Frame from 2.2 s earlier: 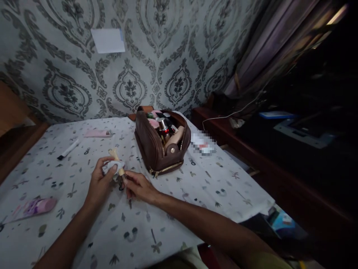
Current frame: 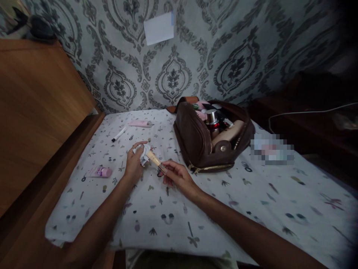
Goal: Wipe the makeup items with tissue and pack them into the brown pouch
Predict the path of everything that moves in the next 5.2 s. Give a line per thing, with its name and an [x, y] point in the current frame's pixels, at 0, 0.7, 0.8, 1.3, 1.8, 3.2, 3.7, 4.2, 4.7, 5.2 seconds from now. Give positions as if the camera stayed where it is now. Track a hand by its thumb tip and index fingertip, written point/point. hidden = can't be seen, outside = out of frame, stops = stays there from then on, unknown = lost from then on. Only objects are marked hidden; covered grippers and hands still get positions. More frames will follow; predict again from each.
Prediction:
white tissue: [144, 155] [149, 155] [147, 155] [145, 155] [158, 160] [160, 162] [148, 153] [158, 163] [161, 180] [154, 179]
slim beige tube with silver cap: [156, 161] [161, 163] [160, 163] [159, 160] [153, 150] [155, 150] [158, 160] [158, 151] [170, 161] [171, 160]
left hand: [146, 144]/[146, 142] [150, 147]/[149, 142] [147, 145]/[148, 142] [148, 145]/[145, 144] [162, 157]/[147, 139] [163, 159]/[160, 153] [145, 142]/[151, 152] [159, 157]/[162, 156] [166, 175]/[168, 168] [162, 170]/[164, 169]
right hand: [161, 168]/[159, 166] [162, 171]/[160, 162] [161, 172]/[161, 163] [162, 169]/[161, 162] [162, 169]/[165, 163] [166, 163]/[163, 165] [162, 167]/[161, 176] [164, 166]/[163, 178] [169, 159]/[167, 165] [172, 159]/[166, 162]

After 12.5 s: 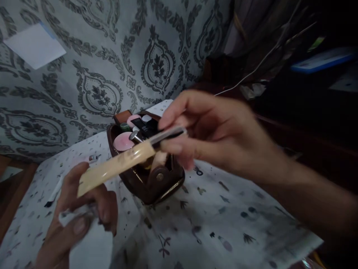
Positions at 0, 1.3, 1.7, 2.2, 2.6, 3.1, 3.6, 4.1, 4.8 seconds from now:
white tissue: hidden [112, 220] [113, 221] [114, 221] [114, 222] [114, 221] [114, 221] [113, 221] [119, 216]
slim beige tube with silver cap: [131, 158] [143, 157] [142, 157] [141, 156] hidden hidden hidden hidden hidden
right hand: [156, 145]/[149, 133] [146, 161]/[141, 158] [148, 158]/[139, 153] [154, 159]/[139, 150] [147, 159]/[140, 158] [146, 160]/[145, 166] [147, 158]/[145, 164] [144, 142]/[153, 154] [156, 238]/[165, 248]

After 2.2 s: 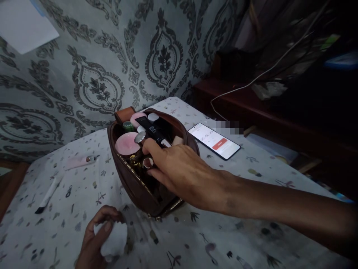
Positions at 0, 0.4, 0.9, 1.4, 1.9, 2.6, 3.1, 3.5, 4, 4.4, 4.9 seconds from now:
white tissue: [114, 240] [114, 241] [115, 240] [114, 241] [113, 240] [120, 232] [78, 180] [76, 211] outside outside outside
large pale pink tube with silver cap: [79, 161] [79, 161] [79, 161] [79, 161] [79, 161] [79, 161] [79, 161] [76, 161] [95, 234] [110, 251] [117, 242]
left hand: [116, 217]/[116, 217] [114, 216]/[116, 214] [115, 216]/[116, 216] [116, 216]/[116, 217] [116, 215]/[114, 214] [116, 213]/[119, 210] [81, 180]/[83, 173] [82, 166]/[89, 160] outside/[60, 262] outside outside
right hand: [163, 166]/[146, 155] [155, 167]/[147, 166] [154, 167]/[153, 175] [155, 165]/[152, 172] [156, 148]/[165, 163] outside outside outside outside/[97, 255] outside outside

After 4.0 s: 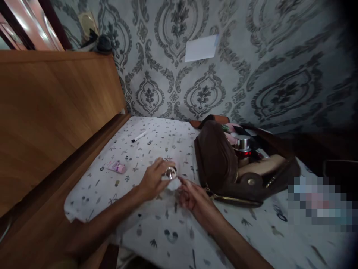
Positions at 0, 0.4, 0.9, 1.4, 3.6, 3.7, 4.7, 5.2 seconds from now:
white tissue: [174, 184] [155, 200] [168, 212] [154, 223] hidden [162, 181] [166, 178] [190, 185]
large pale pink tube with silver cap: [169, 171] [173, 186] [178, 186] [173, 194] [170, 212] [169, 213] [185, 188] [222, 204]
left hand: [173, 174]/[176, 164] [156, 195]/[163, 188] [162, 193]/[166, 191] [167, 195]/[169, 209] unknown
right hand: [186, 180]/[177, 179] [180, 183]/[178, 184] [181, 189]/[178, 188] [180, 206]/[171, 196] [168, 210]/[162, 200] [168, 209]/[163, 199] [197, 193]/[191, 177] [276, 213]/[252, 187]

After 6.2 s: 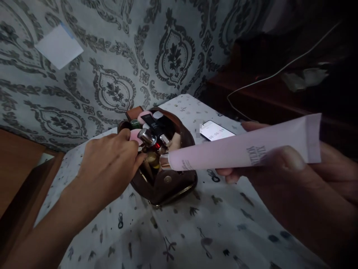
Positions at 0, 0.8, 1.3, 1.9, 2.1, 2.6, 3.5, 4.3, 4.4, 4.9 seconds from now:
white tissue: hidden hidden hidden hidden [106, 155] [122, 184] [108, 228] [107, 238] [107, 237] [90, 214]
large pale pink tube with silver cap: [243, 149] [161, 153] [158, 159] [156, 155] [156, 156] [157, 154] [153, 154] [158, 147] stops
left hand: [147, 154]/[137, 159] [137, 150]/[135, 155] [138, 145]/[137, 152] [134, 145]/[138, 150] [118, 145]/[121, 146] [127, 158]/[127, 164] [108, 200]/[112, 204] [108, 209]/[111, 211] [105, 207]/[108, 208] [78, 193]/[81, 192]
right hand: [269, 150]/[245, 129] [157, 147]/[161, 151] [158, 149]/[157, 154] [164, 147]/[157, 153] [167, 151]/[159, 152] [173, 152]/[166, 154] [160, 162]/[154, 153] [131, 198]/[126, 182] [114, 229]/[107, 214] [80, 260]/[92, 246]

